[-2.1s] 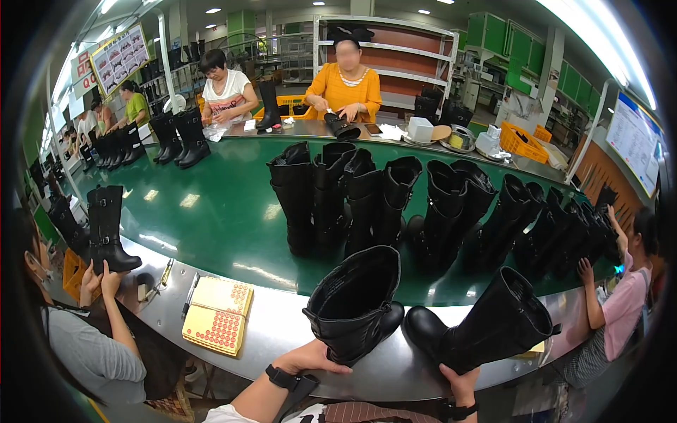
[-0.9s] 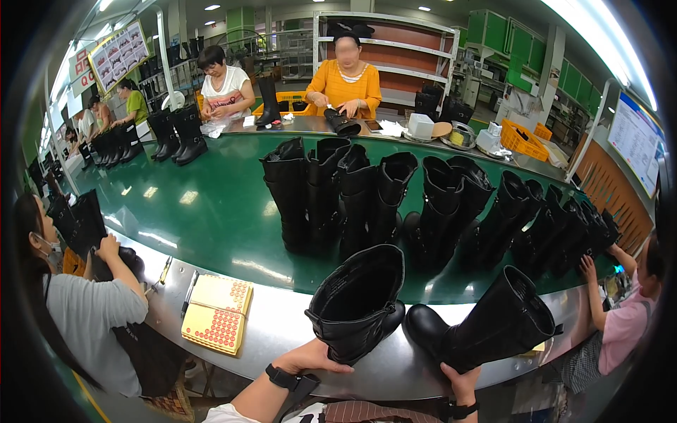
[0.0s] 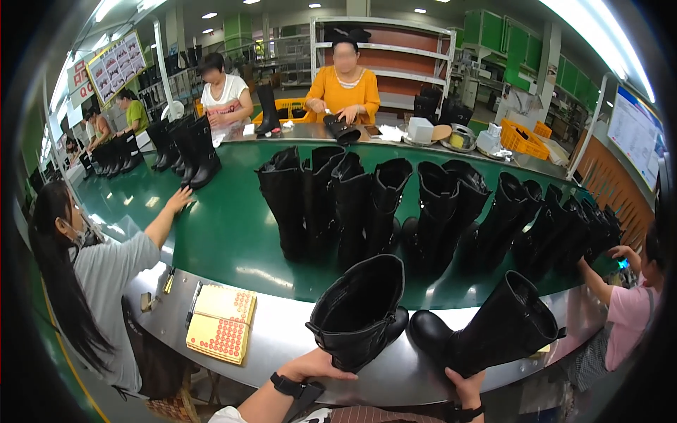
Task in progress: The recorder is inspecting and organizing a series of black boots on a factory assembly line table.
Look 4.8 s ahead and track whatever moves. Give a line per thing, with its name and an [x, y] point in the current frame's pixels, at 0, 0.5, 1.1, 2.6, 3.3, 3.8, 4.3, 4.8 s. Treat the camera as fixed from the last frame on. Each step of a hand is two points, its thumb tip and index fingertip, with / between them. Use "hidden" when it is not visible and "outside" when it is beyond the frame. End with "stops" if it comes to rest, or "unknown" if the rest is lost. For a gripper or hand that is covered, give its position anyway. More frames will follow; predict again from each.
black buckled tall boot: [360, 315] [363, 320] [367, 341] [434, 291] [422, 283] [417, 299] [435, 336] [443, 324]
black buckled tall boot: [489, 331] [490, 332] [493, 340] [475, 296] [473, 288] [469, 294] [486, 354] [488, 328]
left hand: [356, 382]/[361, 345] [357, 378]/[360, 339] [379, 361]/[375, 342] [367, 324]/[393, 322] [361, 320]/[382, 312] [360, 320]/[380, 313] [370, 333]/[397, 333] [363, 320]/[377, 326]
right hand: [447, 370]/[467, 351] [447, 368]/[469, 346] [440, 367]/[445, 346] [462, 343]/[438, 336] [471, 344]/[451, 331] [477, 345]/[456, 333] [439, 374]/[458, 334] [439, 355]/[451, 329]

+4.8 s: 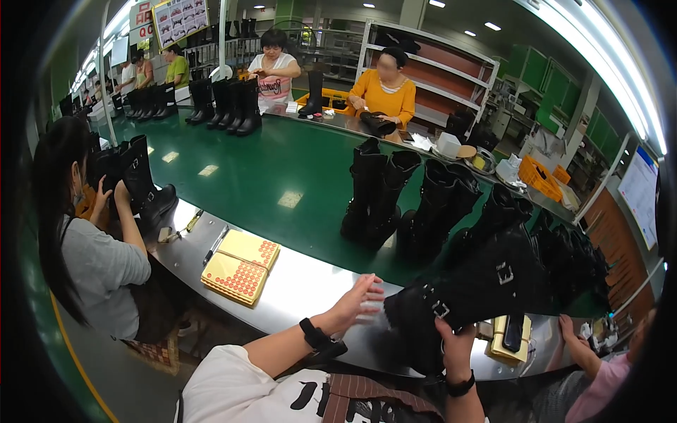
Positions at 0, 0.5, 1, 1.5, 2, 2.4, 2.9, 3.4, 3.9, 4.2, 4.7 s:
black buckled tall boot: [450, 277] [415, 256] [329, 232] [273, 131] [339, 120] [343, 121] [351, 119] stops
black buckled tall boot: [481, 296] [438, 284] [360, 269] [296, 169] [359, 126] [360, 124] stops
left hand: [376, 281]/[386, 291] [423, 324]/[419, 292] [367, 296]/[353, 275] [297, 191]/[289, 182] [338, 166]/[331, 161] [339, 181]/[335, 177] [333, 197]/[333, 198] [345, 287]/[344, 286] [301, 312]/[299, 302] stops
right hand: [434, 325]/[447, 307] [422, 333]/[452, 308] [374, 359]/[391, 320] [390, 360]/[396, 348] [387, 376]/[391, 365] [385, 363]/[394, 350] [388, 353]/[394, 349] [418, 301]/[412, 296] [410, 272]/[402, 270] stops

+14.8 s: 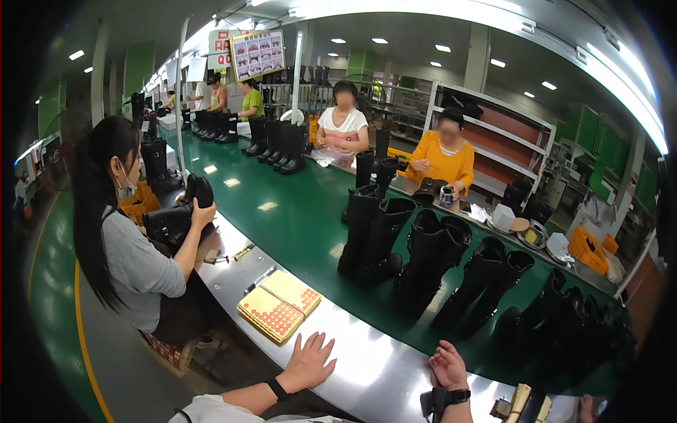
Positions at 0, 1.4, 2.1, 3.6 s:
black buckled tall boot: [419, 258] [419, 258] [419, 258] [412, 336]
black buckled tall boot: [443, 260] [443, 260] [443, 260] [500, 376]
left hand: [334, 361]/[331, 341] [331, 361]/[329, 341] [386, 313]/[387, 289] [400, 364]/[412, 339]
right hand: [442, 350]/[442, 343] [440, 348]/[438, 341] [440, 348]/[438, 341] [478, 399]/[480, 395]

